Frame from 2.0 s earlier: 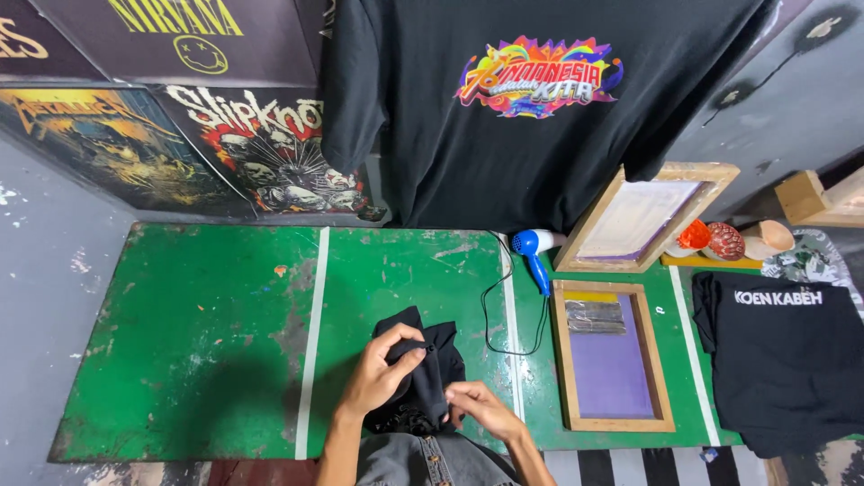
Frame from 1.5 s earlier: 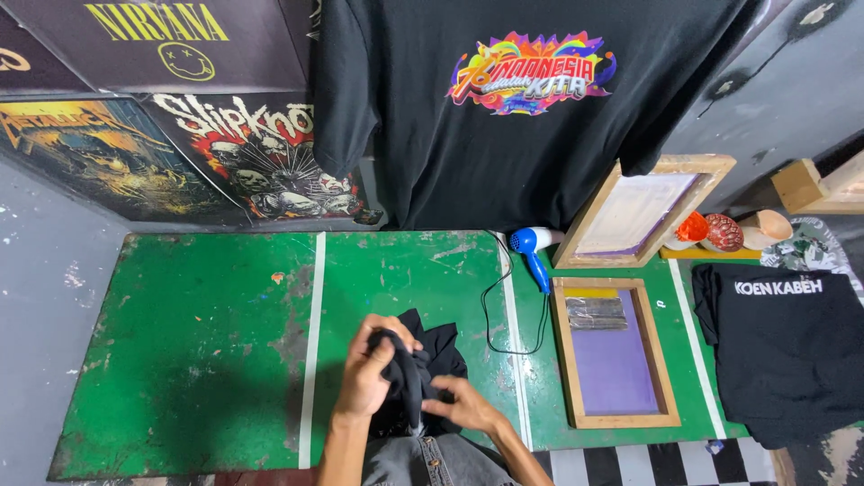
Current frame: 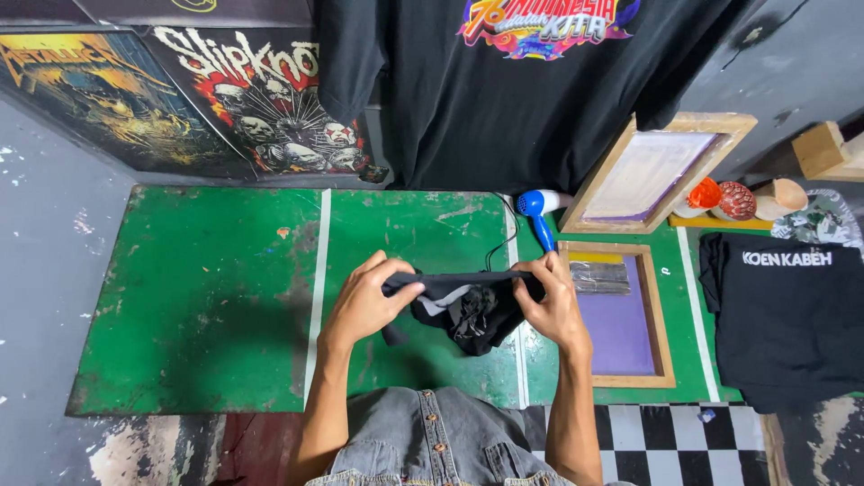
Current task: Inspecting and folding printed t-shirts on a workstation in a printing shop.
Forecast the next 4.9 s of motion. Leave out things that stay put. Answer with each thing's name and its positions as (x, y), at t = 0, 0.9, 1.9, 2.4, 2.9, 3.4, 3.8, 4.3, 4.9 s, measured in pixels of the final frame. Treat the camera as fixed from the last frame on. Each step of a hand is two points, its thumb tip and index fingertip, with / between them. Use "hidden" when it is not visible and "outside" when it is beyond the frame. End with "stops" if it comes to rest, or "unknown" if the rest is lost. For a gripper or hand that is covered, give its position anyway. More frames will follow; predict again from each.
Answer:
black t-shirt with small white print: (462, 305) (464, 316) (406, 318) (414, 314) (405, 315) (405, 312) (404, 312) (403, 312) (412, 324)
left hand: (416, 292)/(413, 276) (451, 327)/(438, 287) (429, 356)/(429, 339) (414, 348)/(419, 320) (443, 342)/(429, 342) (441, 341)/(443, 335) (451, 339)/(458, 313) (438, 328)/(440, 325) (360, 285)/(354, 267)
right hand: (514, 283)/(510, 270) (480, 336)/(484, 331) (431, 354)/(429, 342) (465, 343)/(454, 329) (455, 323)/(463, 324) (451, 332)/(450, 327) (462, 331)/(458, 326) (453, 339)/(454, 341) (463, 350)/(466, 358)

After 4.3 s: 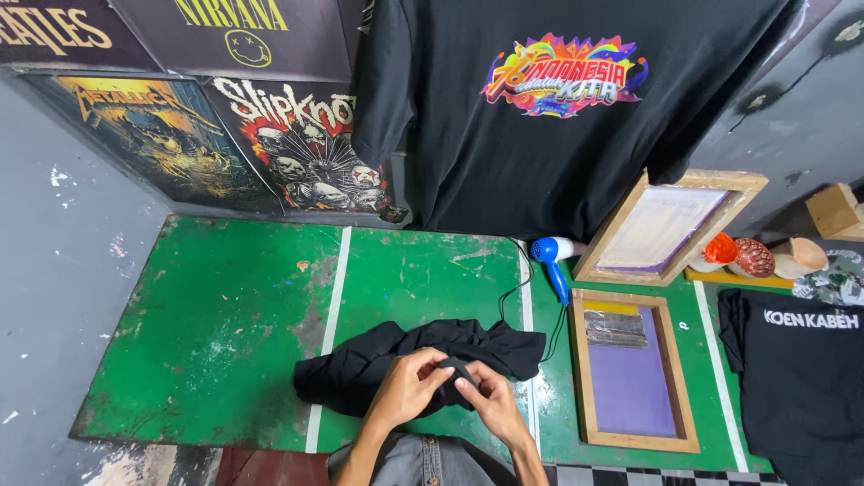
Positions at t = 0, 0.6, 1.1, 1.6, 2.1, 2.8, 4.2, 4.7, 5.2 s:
black t-shirt with small white print: (412, 354) (420, 367) (421, 359) (427, 367) (425, 366) (419, 363) stops
left hand: (446, 373)/(448, 370) (372, 325)/(366, 306) (447, 389)/(436, 392) (425, 384)/(427, 350) (424, 379)/(421, 377) (454, 407)/(448, 396) (439, 408)/(417, 413) (430, 411)/(420, 416) (444, 404)/(417, 406)
right hand: (460, 384)/(461, 387) (470, 397)/(472, 406) (465, 404)/(471, 414) (477, 401)/(480, 410) (469, 404)/(476, 414) (457, 397)/(455, 397) (465, 408)/(461, 365) (509, 360)/(509, 356) (467, 397)/(463, 358)

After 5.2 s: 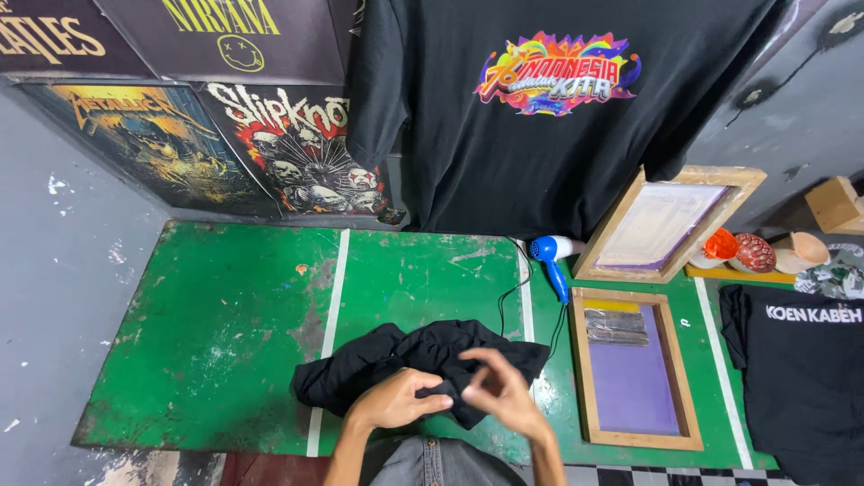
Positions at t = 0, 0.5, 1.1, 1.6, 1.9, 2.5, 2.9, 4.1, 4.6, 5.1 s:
left hand: (444, 404)/(418, 406) (438, 408)/(423, 418) (441, 401)/(425, 410) (442, 403)/(428, 408) (425, 393)/(405, 404) (439, 394)/(416, 410) (409, 395)/(393, 409) (392, 382)/(363, 398) (442, 392)/(416, 406) (404, 386)/(389, 399)
right hand: (467, 397)/(463, 358) (470, 401)/(470, 396) (473, 397)/(472, 377) (474, 391)/(475, 389) (506, 371)/(506, 371) (460, 398)/(471, 404) (538, 361)/(539, 366) (545, 345)/(547, 341) (460, 401)/(465, 404) (505, 382)/(510, 385)

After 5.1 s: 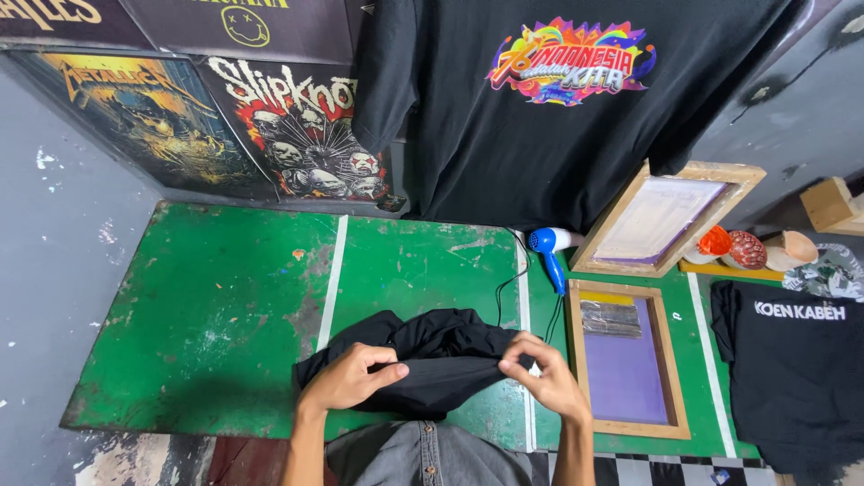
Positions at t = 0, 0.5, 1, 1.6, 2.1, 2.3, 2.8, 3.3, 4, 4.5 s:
black t-shirt with small white print: (419, 359) (412, 353) (476, 355) (446, 310) (422, 314) (420, 312) stops
left hand: (402, 371)/(386, 383) (453, 376)/(446, 327) (437, 332)/(441, 325) (388, 386)/(389, 352) (476, 377)/(474, 368) (471, 376)/(469, 368) (468, 375)/(467, 372) (464, 377)/(464, 366) (460, 356)/(464, 352) (472, 357)/(475, 355)
right hand: (502, 367)/(506, 369) (487, 360)/(488, 356) (675, 362)/(672, 363) (599, 332)/(620, 322) (489, 375)/(486, 357) (490, 375)/(487, 364) (481, 375)/(483, 370) (481, 376)/(479, 366) (498, 370)/(497, 365) (471, 372)/(475, 348)

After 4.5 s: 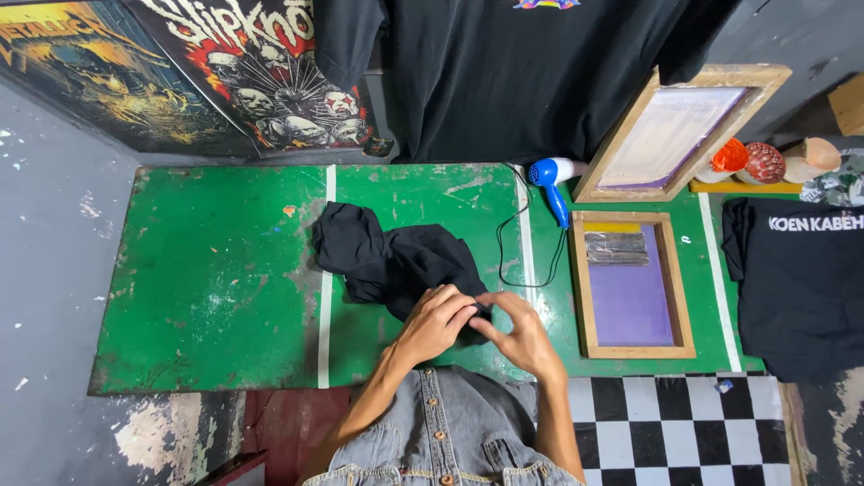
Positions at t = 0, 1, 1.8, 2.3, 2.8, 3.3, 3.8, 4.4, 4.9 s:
black t-shirt with small white print: (409, 266) (413, 270) (413, 271) (421, 275) (416, 271) (418, 273) (433, 286) (443, 284) (444, 286)
left hand: (473, 308)/(477, 305) (461, 312)/(465, 305) (445, 308)/(446, 293) (434, 291)/(437, 283) (444, 303)/(442, 300) (446, 306)/(448, 300) (435, 315)/(431, 311) (461, 320)/(452, 318) (466, 342)/(454, 337)
right hand: (472, 322)/(475, 299) (471, 316)/(467, 304) (483, 309)/(480, 308) (501, 315)/(507, 312) (465, 311)/(463, 290) (472, 307)/(466, 301) (488, 315)/(489, 310) (467, 328)/(463, 317) (494, 336)/(486, 332)

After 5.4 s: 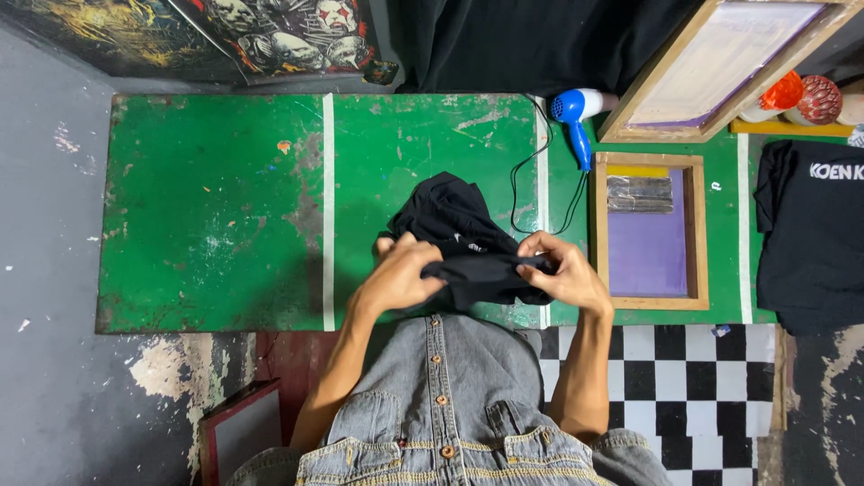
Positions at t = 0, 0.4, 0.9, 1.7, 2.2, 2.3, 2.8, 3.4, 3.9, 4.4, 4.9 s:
left hand: (440, 286)/(438, 268) (452, 292)/(434, 274) (474, 274)/(474, 263) (476, 279)/(476, 264) (465, 268)/(471, 264) (470, 269)/(476, 265) (468, 277)/(470, 266) (452, 268)/(451, 258) (442, 252)/(434, 220) (418, 239)/(410, 214) (423, 227)/(419, 225)
right hand: (525, 274)/(521, 258) (514, 263)/(509, 254) (489, 271)/(480, 261) (499, 273)/(493, 263) (507, 277)/(503, 264) (490, 288)/(489, 262) (495, 269)/(491, 260) (522, 256)/(512, 243) (522, 250)/(517, 245) (488, 272)/(485, 262) (476, 234)/(487, 247)

